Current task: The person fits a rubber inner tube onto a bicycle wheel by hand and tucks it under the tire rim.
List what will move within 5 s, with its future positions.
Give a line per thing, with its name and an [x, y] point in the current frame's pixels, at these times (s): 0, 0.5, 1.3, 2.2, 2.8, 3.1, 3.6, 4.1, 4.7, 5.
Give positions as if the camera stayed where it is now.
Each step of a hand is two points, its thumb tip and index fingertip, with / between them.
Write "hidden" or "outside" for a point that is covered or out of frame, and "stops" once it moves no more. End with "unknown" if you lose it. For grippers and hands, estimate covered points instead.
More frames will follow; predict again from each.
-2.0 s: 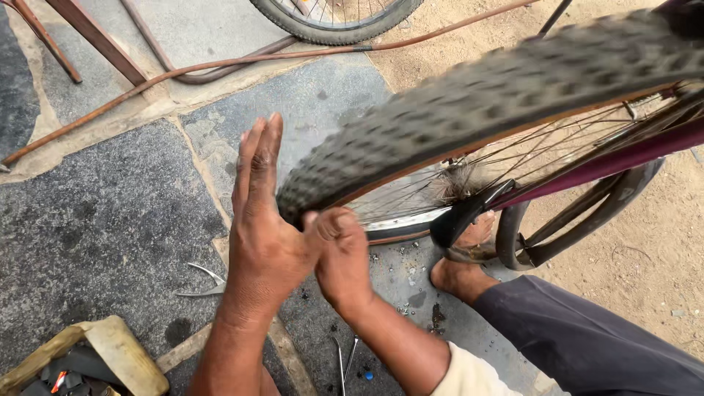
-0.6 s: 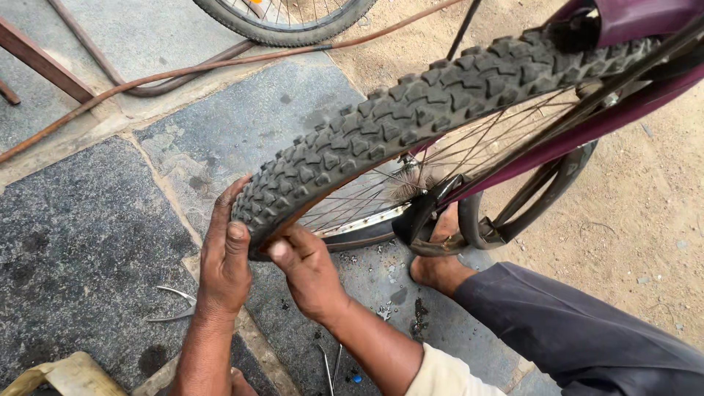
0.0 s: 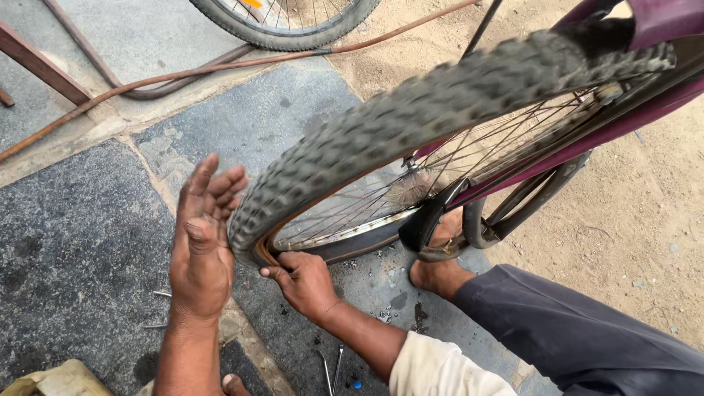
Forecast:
bicycle wheel with knobby tire: [412, 143] [435, 139] [407, 142] [397, 135] [397, 151] [394, 159] [393, 147] [401, 147] [399, 149] [403, 161]
left hand: [192, 227]/[214, 166] [217, 234]/[247, 201] [272, 219]/[236, 210] [264, 209]/[234, 201] [262, 216]/[234, 215] [261, 223]/[230, 219] [259, 218]/[231, 213] [256, 207]/[212, 182] [251, 212]/[208, 192] [253, 209]/[205, 191]
right hand: [260, 271]/[276, 268] [257, 258]/[251, 240] [329, 285]/[325, 250] [343, 246]/[342, 261] [346, 235]/[346, 248] [351, 245]/[340, 271] [351, 244]/[347, 260] [329, 252]/[328, 267] [332, 249]/[330, 262] [328, 259]/[329, 291]

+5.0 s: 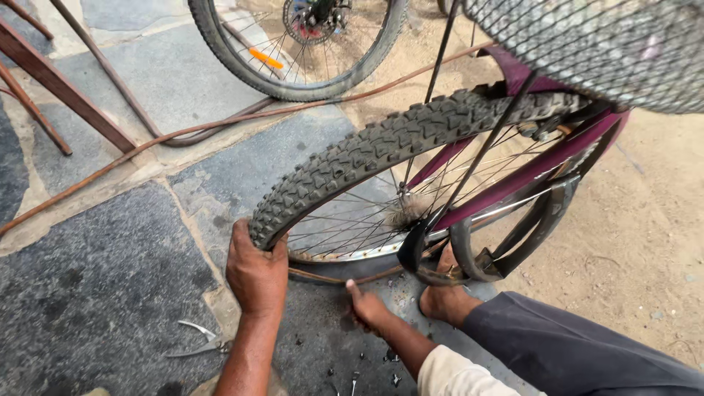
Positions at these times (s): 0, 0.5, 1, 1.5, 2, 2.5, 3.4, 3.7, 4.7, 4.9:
black rubber inner tube: [464, 244] [465, 246] [465, 188] [464, 183] [449, 168] [433, 198] [445, 174] [417, 213] [409, 215] [409, 217]
left hand: [285, 230]/[248, 216] [414, 298]/[369, 284] [396, 235]/[369, 227] [285, 274]/[265, 258] [273, 282]/[247, 259] [342, 319]/[335, 317] [291, 265]/[261, 272] [285, 269]/[276, 279] stops
right hand: [348, 279]/[349, 310] [474, 262]/[494, 247] [538, 221]/[539, 202] [545, 206]/[568, 192] [474, 250]/[475, 254] [474, 255]/[473, 244] [686, 211]/[691, 195] [450, 282]/[482, 280] [394, 272]/[397, 260] [431, 248]/[448, 242]

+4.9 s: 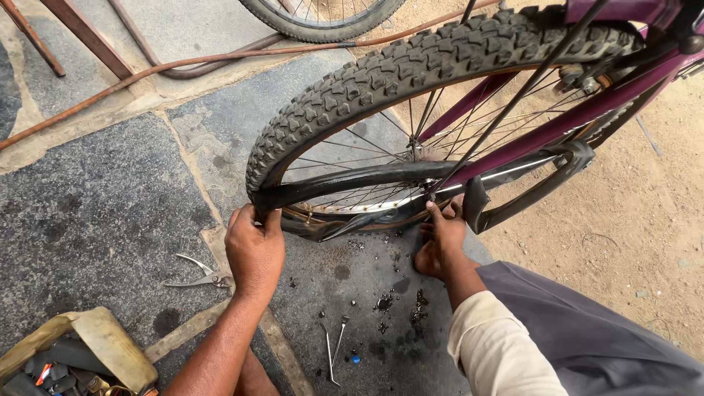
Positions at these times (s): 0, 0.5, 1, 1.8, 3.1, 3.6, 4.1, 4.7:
black rubber inner tube: [412, 172] [415, 181] [468, 187] [423, 182] stops
left hand: [277, 207]/[269, 218] [258, 215]/[250, 210] [260, 202]/[256, 205] [282, 223]/[264, 219] [281, 238]/[304, 225] [283, 254]/[290, 227] [289, 245]/[286, 229] [281, 250]/[281, 229]
right hand: [430, 207]/[448, 202] [468, 219]/[471, 218] outside [333, 255]/[344, 217] [325, 261]/[320, 220] [331, 258]/[328, 220] [311, 238]/[307, 225] [316, 243]/[309, 221]

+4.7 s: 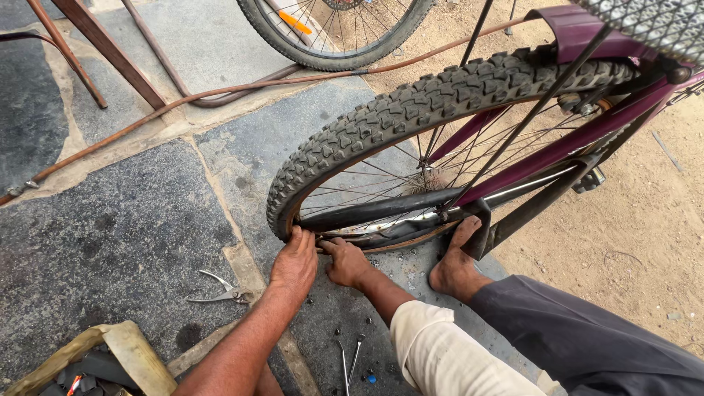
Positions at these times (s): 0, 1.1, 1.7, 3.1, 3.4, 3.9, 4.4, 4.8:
left hand: [298, 267]/[299, 247] [316, 231]/[299, 232] [317, 225]/[305, 218] [304, 221]/[289, 219] [302, 224]/[284, 216] [304, 223]/[287, 216] [301, 223]/[290, 218] [302, 221]/[284, 223]
right hand: [331, 261]/[324, 239] [329, 232]/[323, 213] [329, 228]/[326, 216] [314, 225]/[314, 223] [314, 224]/[315, 220] [317, 224]/[319, 222] [313, 233]/[321, 222] [320, 196]/[312, 202]

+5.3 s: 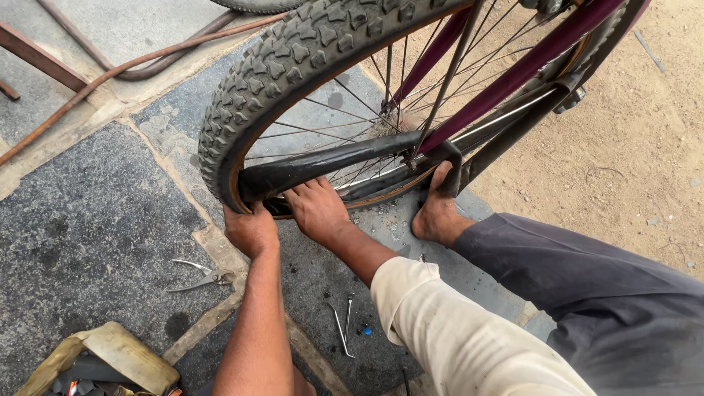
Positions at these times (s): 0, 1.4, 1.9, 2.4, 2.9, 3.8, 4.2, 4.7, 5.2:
bicycle wheel with knobby tire: [391, 93] [390, 95] [390, 94] [388, 94] [389, 94] [385, 94] [384, 94] [377, 97] [376, 98]
left hand: [258, 197]/[237, 194] [259, 202]/[243, 195] [262, 201]/[245, 194] [266, 198]/[249, 188] [265, 201]/[253, 194] [262, 198]/[249, 194] [260, 196]/[249, 194] [266, 195]/[248, 189] [265, 202]/[244, 196]

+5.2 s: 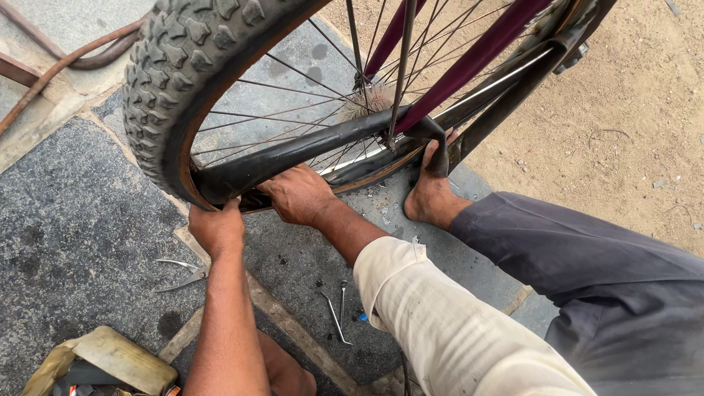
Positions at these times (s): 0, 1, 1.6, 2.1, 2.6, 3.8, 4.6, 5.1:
right hand: [277, 190]/[248, 181] [273, 196]/[256, 183] [274, 192]/[255, 183] [278, 189]/[259, 184] [274, 193]/[256, 186] [214, 173]/[211, 172] [261, 210]/[254, 183] [256, 220]/[255, 180]

